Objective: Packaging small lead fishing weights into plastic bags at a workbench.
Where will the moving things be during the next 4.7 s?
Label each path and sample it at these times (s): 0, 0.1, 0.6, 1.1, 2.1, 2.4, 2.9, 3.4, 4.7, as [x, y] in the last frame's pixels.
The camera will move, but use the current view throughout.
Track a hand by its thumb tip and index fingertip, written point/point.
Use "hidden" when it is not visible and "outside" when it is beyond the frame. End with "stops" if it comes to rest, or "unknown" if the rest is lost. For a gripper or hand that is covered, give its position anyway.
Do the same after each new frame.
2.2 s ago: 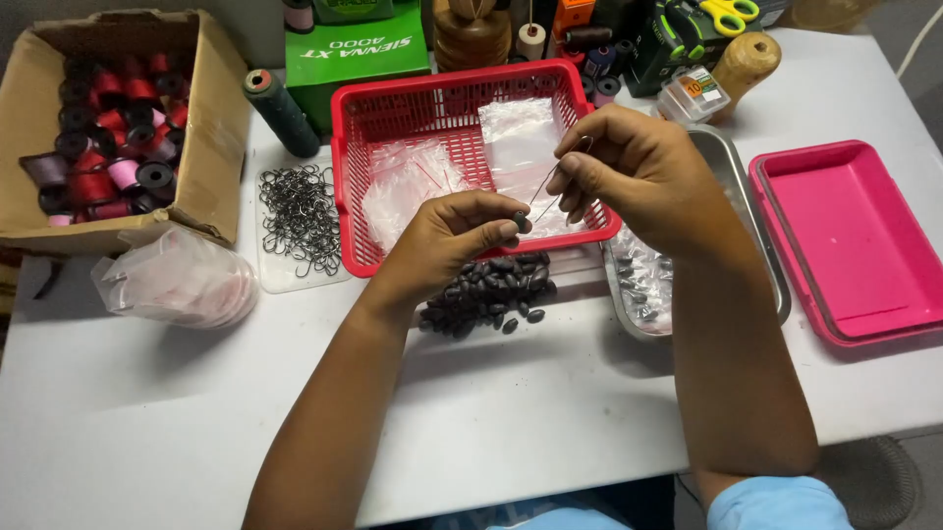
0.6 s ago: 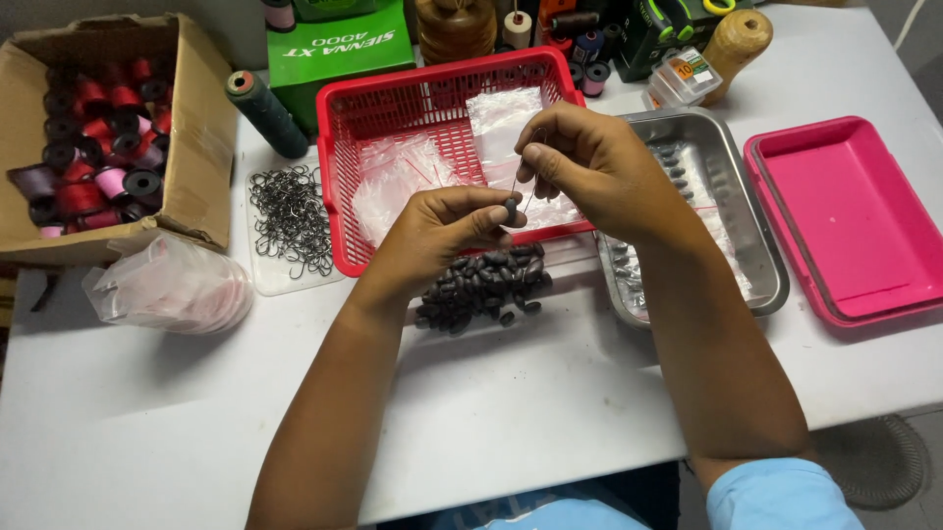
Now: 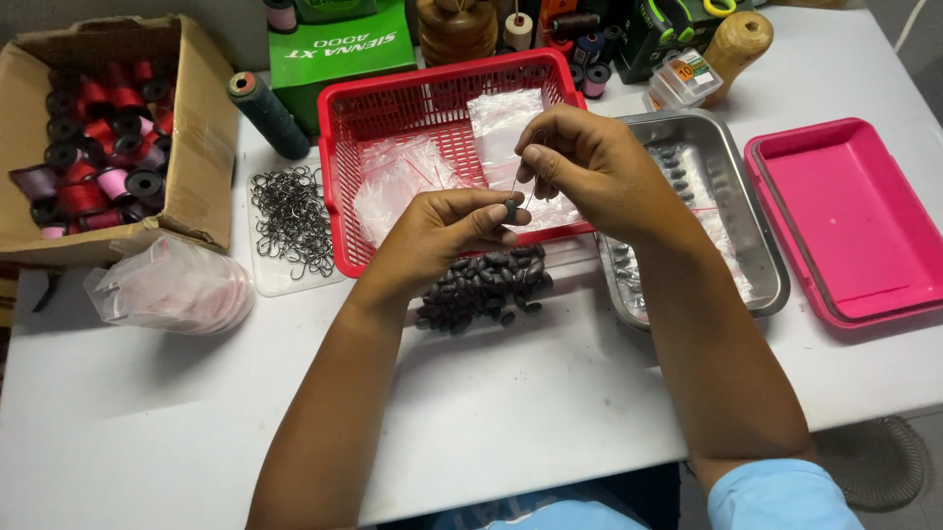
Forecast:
right hand: [526, 152]/[515, 148] [526, 152]/[515, 148] [526, 151]/[515, 149] [540, 156]/[533, 156] [532, 159]/[523, 157] [527, 160]/[518, 160] [533, 154]/[521, 151] [528, 158]/[518, 156] [522, 159]/[510, 156]

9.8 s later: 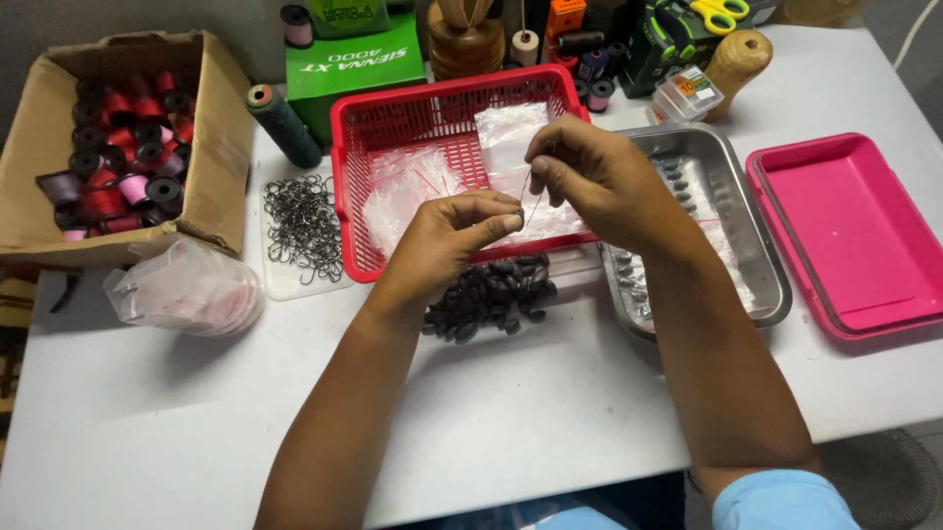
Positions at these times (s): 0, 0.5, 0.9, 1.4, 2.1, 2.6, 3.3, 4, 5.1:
right hand: [538, 161]/[524, 158] [542, 164]/[530, 163] [538, 165]/[526, 165] [537, 162]/[525, 162] [528, 174]/[517, 172] [533, 172]/[519, 169] [528, 178]/[514, 176] [529, 174]/[516, 170] [535, 168]/[523, 168]

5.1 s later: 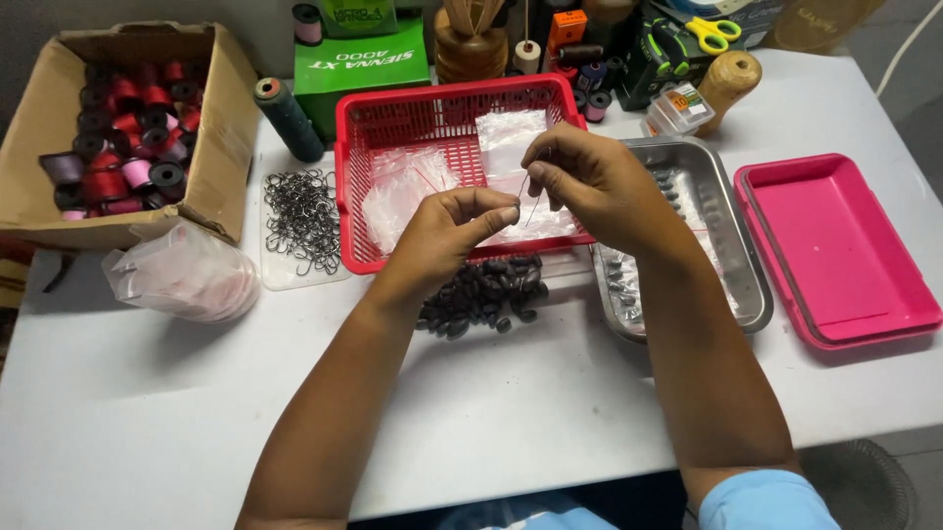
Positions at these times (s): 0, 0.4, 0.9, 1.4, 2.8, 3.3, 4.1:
thin bent metal wire: [530, 183] [532, 183] [533, 183] [538, 183] [629, 97] [544, 165] [537, 177]
left hand: [514, 213]/[517, 203] [513, 214]/[515, 207] [514, 214]/[516, 207] [515, 216]/[517, 211] [505, 202]/[509, 201] [507, 205]/[496, 195] [522, 215]/[523, 194]
right hand: [531, 167]/[520, 166] [531, 170]/[519, 171] [533, 168]/[519, 168] [534, 168]/[522, 168] [638, 85]/[630, 89] [552, 145]/[546, 144] [538, 157]/[530, 156]

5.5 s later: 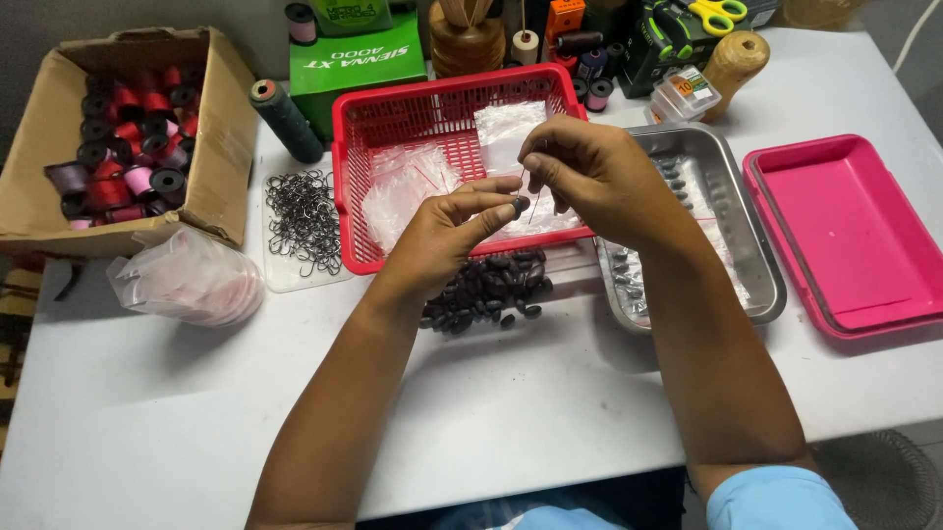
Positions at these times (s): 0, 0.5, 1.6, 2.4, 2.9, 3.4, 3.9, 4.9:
small black lead fishing weight: [520, 205] [522, 207] [500, 190] [500, 187] [392, 148] hidden hidden hidden
thin bent metal wire: [530, 181] [534, 188] [617, 144] hidden hidden hidden hidden hidden
left hand: [513, 211]/[524, 198] [514, 212]/[525, 200] [493, 195]/[502, 180] [502, 196]/[503, 176] [392, 153]/[383, 140] [486, 324]/[493, 312] [533, 383]/[543, 374] [535, 376]/[542, 369]
right hand: [529, 159]/[518, 157] [525, 169]/[511, 170] [643, 147]/[621, 151] [599, 204]/[628, 172] [600, 215]/[591, 210] [600, 208]/[590, 210] [423, 176]/[421, 159] [437, 156]/[433, 149]

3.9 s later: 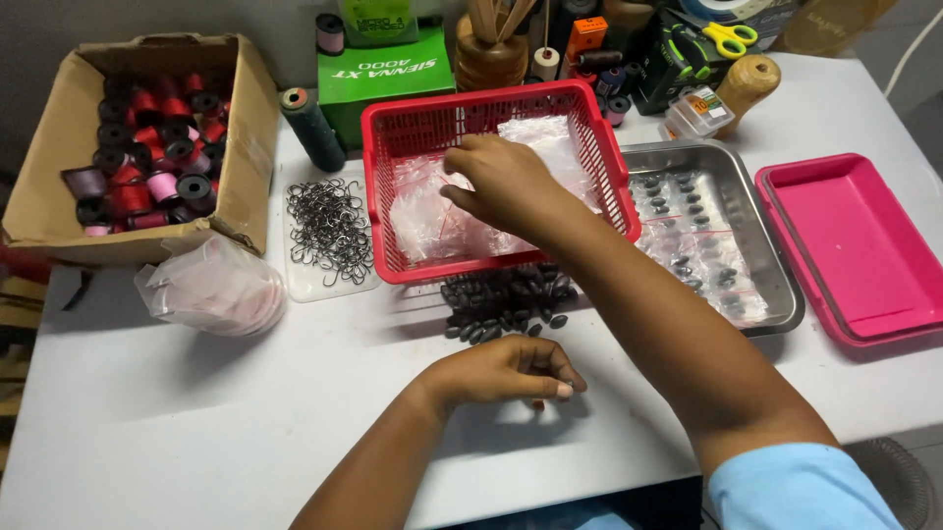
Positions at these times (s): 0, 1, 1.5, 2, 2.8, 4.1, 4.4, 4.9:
small clear zip bag: hidden [474, 158] [536, 242] [549, 243] [554, 265] [559, 261] [563, 262] [561, 276]
left hand: [570, 396]/[576, 386] [570, 388]/[574, 381] [513, 310]/[526, 307] [540, 256]/[537, 255] [500, 267]/[492, 234] [528, 267]/[530, 266] [524, 263]/[525, 265] [538, 267]/[537, 270]
right hand: [452, 191]/[450, 174] [478, 171]/[473, 165] [582, 230]/[557, 223] [578, 239]/[565, 222] [600, 229]/[588, 245] [719, 192]/[673, 221] [655, 232]/[623, 245] [570, 299]/[549, 276]

